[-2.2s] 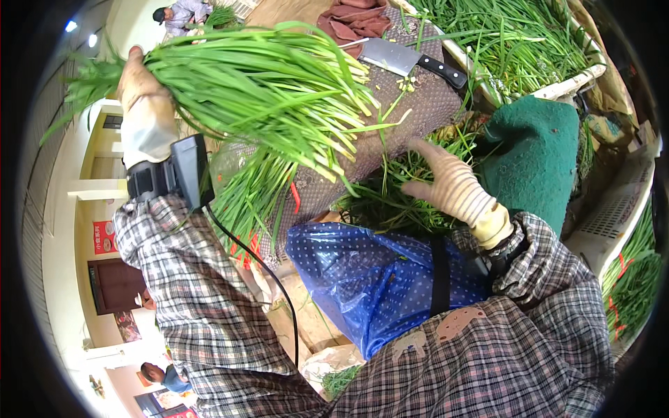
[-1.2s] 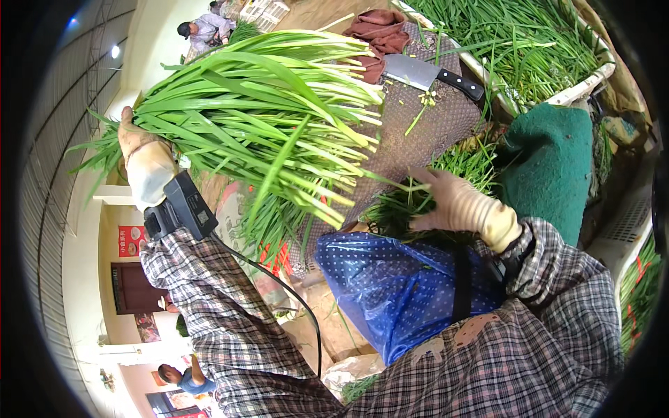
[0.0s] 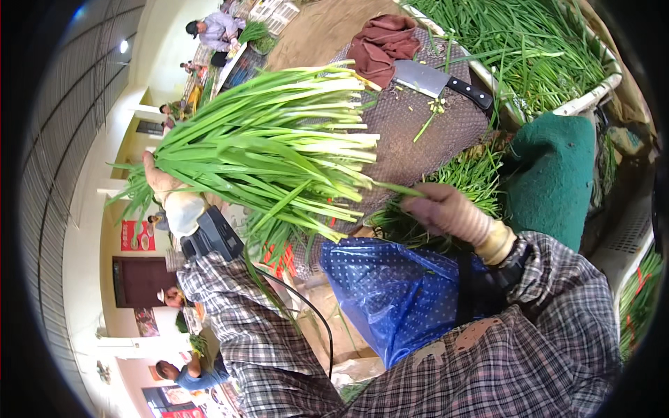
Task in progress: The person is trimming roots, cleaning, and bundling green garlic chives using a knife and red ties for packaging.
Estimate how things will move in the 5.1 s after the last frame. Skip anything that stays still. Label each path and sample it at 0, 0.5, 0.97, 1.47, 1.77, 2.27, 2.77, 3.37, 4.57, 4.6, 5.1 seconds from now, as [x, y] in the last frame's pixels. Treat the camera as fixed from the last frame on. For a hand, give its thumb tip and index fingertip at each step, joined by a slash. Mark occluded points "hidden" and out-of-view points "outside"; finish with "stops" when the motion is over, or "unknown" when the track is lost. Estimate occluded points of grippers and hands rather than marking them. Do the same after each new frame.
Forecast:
bunch of green garlic chives: [256, 152] [255, 148] [268, 156] [249, 176] [247, 169] [267, 177] [283, 194] [280, 186] [281, 195] [281, 195] [284, 188]
left hand: [146, 151]/[176, 133] [144, 143]/[170, 125] [146, 145]/[172, 131] [137, 176]/[155, 164] [131, 173]/[147, 161] [121, 168]/[136, 160] [145, 168]/[165, 179] [146, 170]/[172, 180] [156, 170]/[180, 182] [154, 172]/[176, 186] [158, 176]/[180, 184]
right hand: [409, 205]/[404, 209] [357, 215]/[351, 188] [357, 188]/[356, 194] [467, 233]/[467, 202] [355, 221]/[339, 198] [419, 208]/[412, 178] [400, 194]/[389, 176] [368, 217]/[367, 198] [401, 162]/[395, 149] [404, 161]/[400, 147] [378, 203]/[392, 191]

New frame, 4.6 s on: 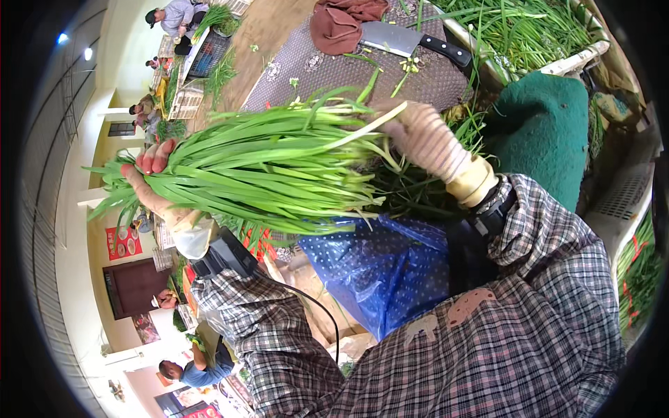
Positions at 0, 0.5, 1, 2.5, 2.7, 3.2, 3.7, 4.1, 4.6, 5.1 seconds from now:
bunch of green garlic chives: [253, 170] [257, 163] [254, 166] [248, 141] [236, 146] [236, 153] [231, 172] [228, 223] [239, 245] [283, 290]
left hand: [121, 166]/[144, 176] [127, 169]/[149, 174] [126, 180]/[148, 184] [152, 134]/[157, 126] [150, 133]/[163, 126] [143, 138]/[165, 142] [146, 164]/[159, 147] [122, 246]/[144, 251] [146, 293]/[163, 288] [206, 359]/[215, 344]
right hand: [382, 122]/[376, 107] [356, 169]/[371, 156] [377, 196]/[375, 157] [409, 202]/[411, 196] [411, 197]/[413, 191] [387, 223]/[389, 215] [414, 151]/[406, 132] [363, 165]/[348, 143] [345, 189]/[331, 140] [374, 192]/[374, 183]

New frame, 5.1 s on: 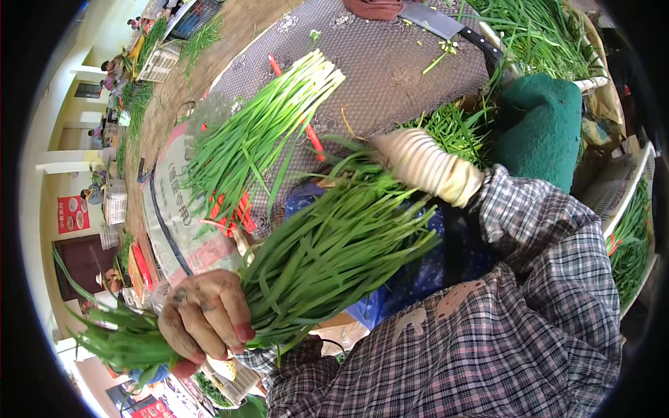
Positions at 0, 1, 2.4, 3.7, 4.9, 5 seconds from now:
bunch of green garlic chives: [298, 266] [307, 303] [332, 311] [312, 255] [305, 239] [303, 240]
left hand: [185, 378]/[198, 355] [205, 408]/[224, 396] [245, 416]/[256, 410] [218, 294]/[226, 285] [206, 285]/[223, 262] [202, 285]/[218, 265]
right hand: [379, 166]/[378, 157] [355, 215]/[326, 191] [330, 238]/[318, 221] [397, 162]/[386, 160] [368, 215]/[365, 197] [354, 211]/[345, 195]

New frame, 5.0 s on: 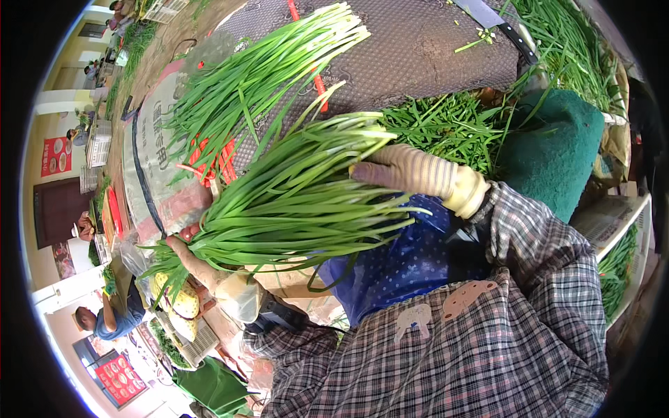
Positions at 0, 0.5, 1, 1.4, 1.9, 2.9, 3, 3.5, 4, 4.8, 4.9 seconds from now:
bunch of green garlic chives: [284, 204] [277, 206] [271, 196] [286, 199] [286, 191] [223, 204] [217, 200] [257, 87] [293, 60] outside outside
left hand: [168, 241]/[188, 220] [154, 219]/[176, 218] [148, 210]/[171, 213] [159, 240]/[177, 229] [172, 236]/[197, 208] [121, 202]/[151, 198] [110, 194]/[140, 193] [130, 9]/[166, 19] outside unknown
right hand: [353, 178]/[344, 158] [353, 196]/[340, 175] [330, 195]/[322, 173] [394, 162]/[380, 140] [479, 137]/[487, 107] [425, 192]/[420, 174] [458, 177]/[456, 161] [431, 113]/[401, 126] [470, 150]/[463, 160] [399, 11]/outside [413, 1]/outside

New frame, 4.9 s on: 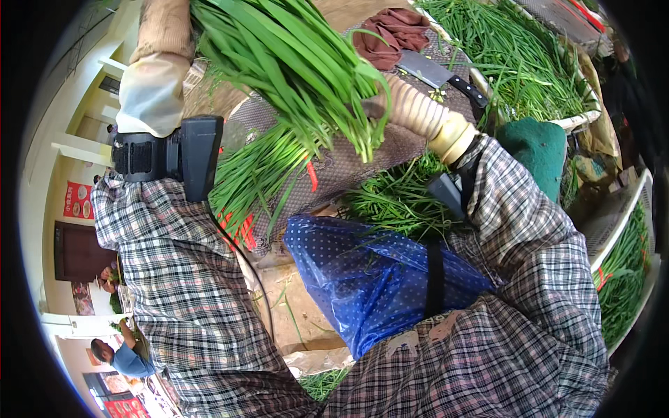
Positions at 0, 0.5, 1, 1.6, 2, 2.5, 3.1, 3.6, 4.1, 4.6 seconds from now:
bunch of green garlic chives: [274, 52] [243, 94] [243, 100] [266, 80] [277, 65] [311, 111] [364, 210] [372, 189] [382, 204] [385, 204]
left hand: [147, 19]/[168, 29] [157, 12]/[174, 24] [160, 12]/[174, 28] [182, 13]/[194, 33] outside/[195, 16] [222, 106]/[245, 98] [306, 299]/[314, 281] [372, 227]/[353, 208] [371, 220]/[378, 216] [394, 244]/[397, 226]
right hand: [351, 104]/[342, 83] [394, 171]/[398, 131] [417, 204]/[421, 185] [395, 200]/[399, 195] [373, 194]/[375, 182] [425, 156]/[346, 167] [416, 174]/[375, 186] [370, 206]/[356, 198] [393, 190]/[378, 195] [397, 194]/[382, 195]

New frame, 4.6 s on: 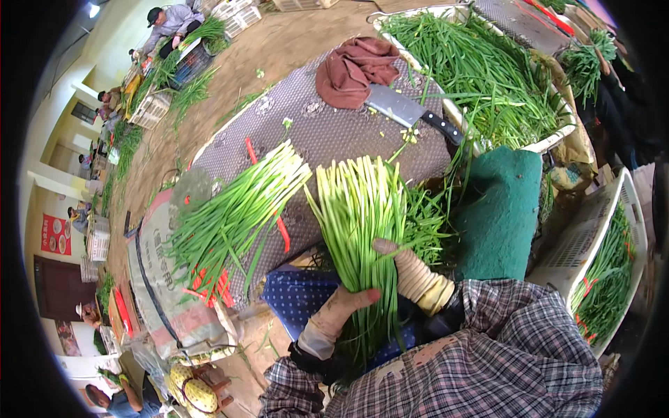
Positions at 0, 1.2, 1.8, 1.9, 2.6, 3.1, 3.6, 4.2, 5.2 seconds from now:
bunch of green garlic chives: [366, 251] [369, 233] [379, 237] [378, 235] [382, 237] [381, 238] [377, 241] [368, 242] [374, 247]
reddish-brown cloth: [356, 71] [344, 72] [342, 118] [338, 114] [342, 106] [345, 108] [350, 111] [339, 96] [358, 92]
left hand: [379, 293]/[379, 270] [385, 281]/[386, 260] [388, 281]/[387, 256] [387, 280]/[384, 256] [389, 275]/[384, 253] [389, 274]/[380, 249] [392, 283]/[394, 271] [385, 282]/[384, 267] [392, 281]/[389, 265]
right hand: [379, 242]/[362, 241] [345, 66]/[345, 55] [366, 162]/[375, 152] [363, 143]/[368, 134] [347, 140]/[348, 129] [345, 156]/[355, 147] [366, 153]/[368, 145] [367, 93]/[362, 76] [368, 196]/[355, 169]

